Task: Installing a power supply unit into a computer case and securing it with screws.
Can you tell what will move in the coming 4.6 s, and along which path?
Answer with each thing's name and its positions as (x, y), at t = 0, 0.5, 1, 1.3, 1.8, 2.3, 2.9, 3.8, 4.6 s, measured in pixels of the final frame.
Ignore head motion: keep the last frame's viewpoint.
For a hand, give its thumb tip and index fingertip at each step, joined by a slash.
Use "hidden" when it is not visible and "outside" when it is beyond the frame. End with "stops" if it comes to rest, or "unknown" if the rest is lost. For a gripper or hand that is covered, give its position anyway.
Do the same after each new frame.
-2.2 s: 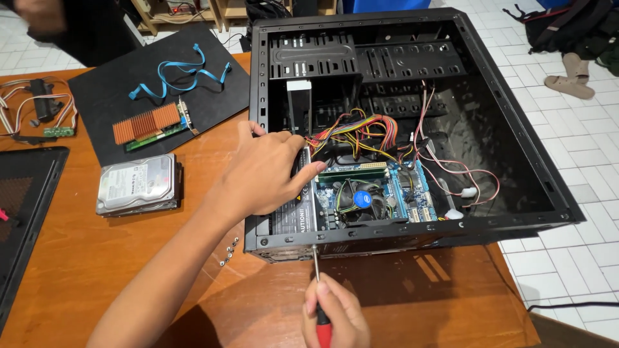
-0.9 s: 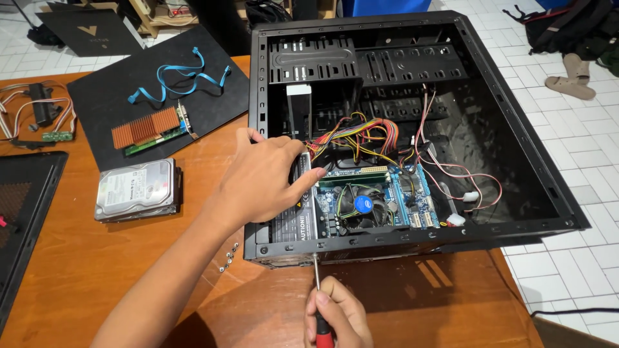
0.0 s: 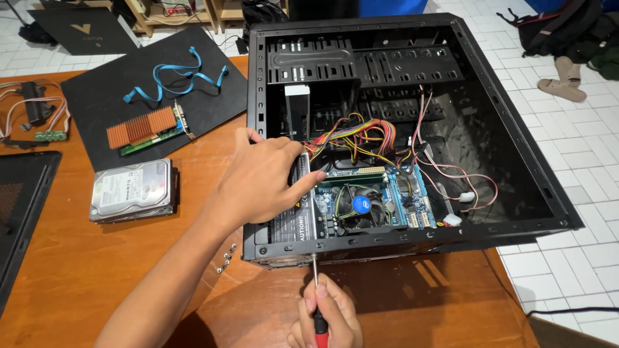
red and black screwdriver: (319, 313) (317, 312) (320, 313) (328, 310) (367, 299) (367, 301) (370, 298) (338, 324) (336, 316)
small silver screw: hidden hidden hidden hidden hidden hidden (224, 258) (292, 297) (290, 289)
left hand: (325, 172)/(287, 175) (323, 171)/(297, 163) (325, 172)/(299, 159) (309, 162)/(314, 152) (229, 244)/(229, 233) (232, 248)/(232, 246) (229, 258)/(230, 259) (292, 296)/(294, 295) (289, 287)/(290, 285)
right hand: (318, 284)/(312, 309) (314, 284)/(306, 311) (319, 284)/(310, 307) (325, 284)/(315, 311) (352, 296)/(348, 309) (352, 299)/(368, 315) (366, 300)/(352, 297) (331, 331)/(336, 314) (329, 321)/(333, 304)

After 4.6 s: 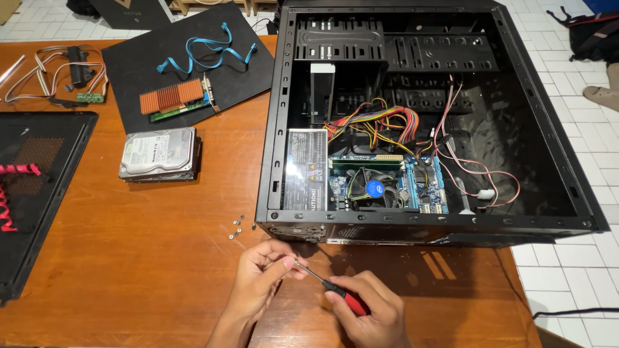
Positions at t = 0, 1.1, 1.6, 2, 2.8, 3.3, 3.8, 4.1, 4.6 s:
red and black screwdriver: (336, 289) (281, 283) (278, 281) (278, 280) (278, 282) (279, 284) stops
small silver screw: (294, 261) (272, 232) (267, 228) stops
left hand: (294, 259)/(295, 258) (270, 235)/(270, 238) stops
right hand: (328, 293)/(334, 278) (279, 284)/(288, 288) (277, 282)/(283, 284) (278, 282)/(283, 283) (279, 282)/(284, 283) (282, 283)/(280, 286) (282, 287)/(277, 282) (285, 294)/(281, 282) (279, 294)/(278, 282)

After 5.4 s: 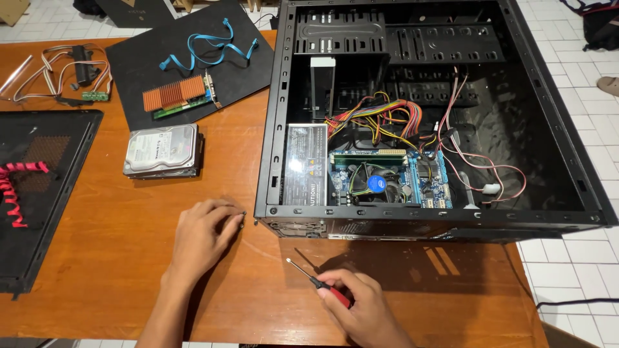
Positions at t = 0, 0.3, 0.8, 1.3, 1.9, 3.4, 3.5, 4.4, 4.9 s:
red and black screwdriver: (323, 286) (322, 287) (321, 285) (329, 276) (311, 286) hidden (300, 284) (280, 276) (277, 276)
small silver screw: (240, 216) (239, 217) (247, 214) (260, 228) (280, 263) (280, 245) (282, 242) (272, 222) (270, 221)
left hand: (239, 219)/(240, 215) (244, 222)/(245, 218) (249, 215)/(252, 215) (259, 231)/(260, 229) (274, 258)/(275, 259) (278, 247)/(285, 242) (278, 242)/(288, 238) (267, 223)/(277, 225) (266, 223)/(275, 226)
right hand: (320, 292)/(318, 282) (320, 294)/(319, 283) (321, 293)/(320, 280) (328, 282)/(327, 269) (312, 289)/(308, 283) unknown

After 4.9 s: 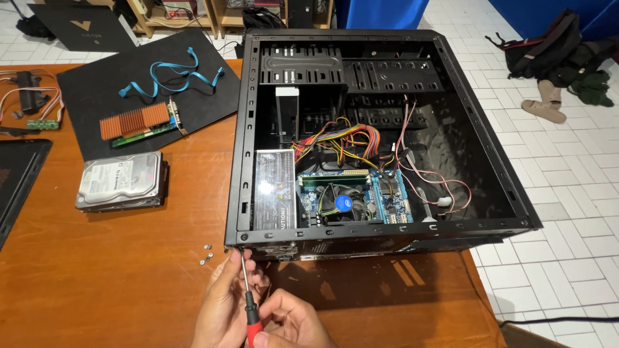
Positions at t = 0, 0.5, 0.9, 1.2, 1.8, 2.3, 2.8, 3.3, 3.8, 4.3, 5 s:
left hand: (237, 251)/(247, 254) (238, 250)/(250, 253) (237, 256)/(255, 254) (243, 267)/(255, 272) (238, 265)/(257, 267) (247, 268)/(251, 273) (246, 270)/(256, 276) (247, 270)/(255, 276) (250, 269)/(246, 278) (246, 270)/(251, 277) (246, 272)/(253, 280)
right hand: (256, 336)/(262, 321) (255, 336)/(262, 321) (260, 331)/(260, 322) (258, 329)/(241, 320) (249, 337)/(236, 321) (243, 338)/(252, 319) (241, 342)/(239, 304) (248, 332)/(236, 309) (242, 345)/(244, 313) (252, 331)/(245, 311) (240, 346)/(242, 322)

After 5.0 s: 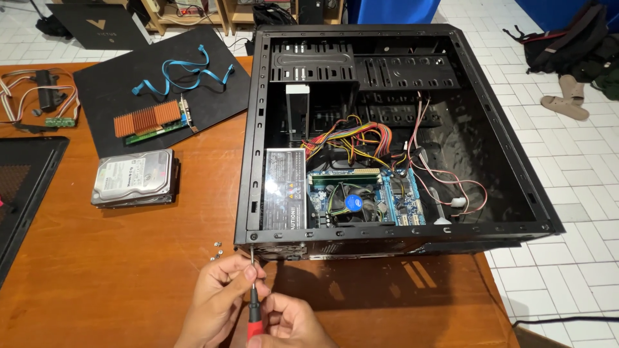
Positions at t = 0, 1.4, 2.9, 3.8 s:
left hand: (256, 269)/(263, 277) (254, 287)/(267, 284) (267, 155)/(273, 153) (281, 148)/(272, 155)
right hand: (249, 342)/(251, 319) (252, 328)/(244, 303) (241, 328)/(242, 324) (238, 326)/(236, 330)

